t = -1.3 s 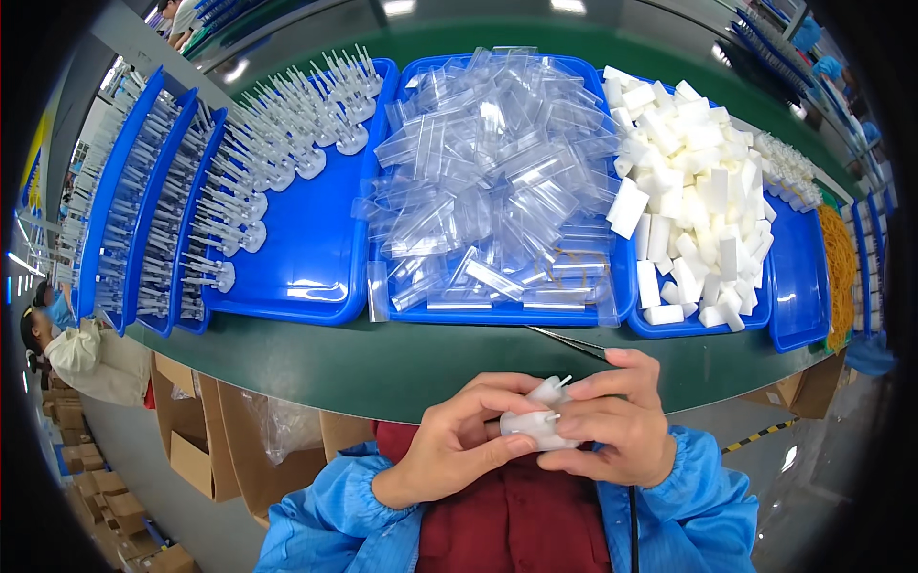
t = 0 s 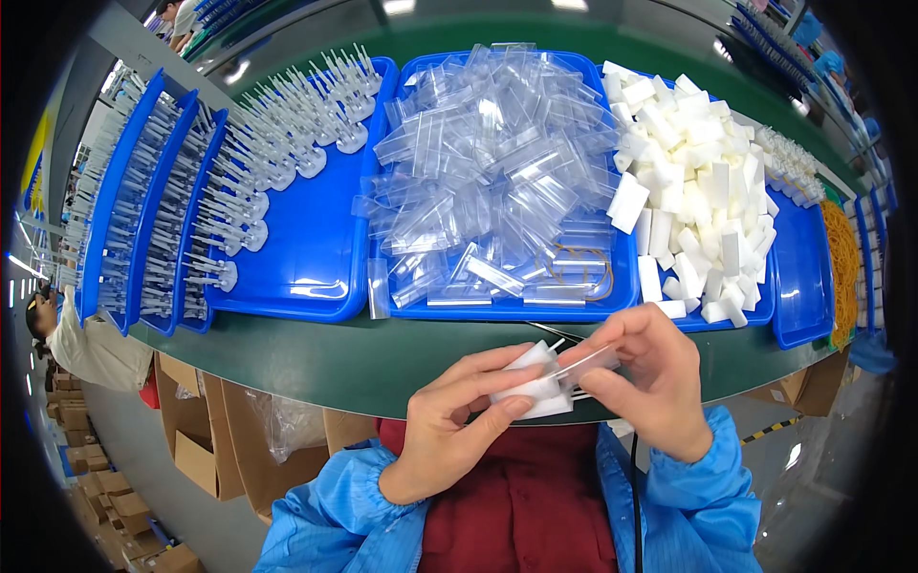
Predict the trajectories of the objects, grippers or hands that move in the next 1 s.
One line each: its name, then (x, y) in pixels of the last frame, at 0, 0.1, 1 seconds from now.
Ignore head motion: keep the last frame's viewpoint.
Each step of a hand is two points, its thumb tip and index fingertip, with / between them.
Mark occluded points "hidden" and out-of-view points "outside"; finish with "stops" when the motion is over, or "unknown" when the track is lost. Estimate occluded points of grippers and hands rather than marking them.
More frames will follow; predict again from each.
clear plastic sleeve: (585, 368) (578, 368) (558, 396)
left hand: (523, 406)/(535, 369) (526, 407)/(538, 369) (513, 423)/(491, 364)
right hand: (581, 378)/(598, 332) (585, 376)/(593, 334) (561, 410)/(580, 350)

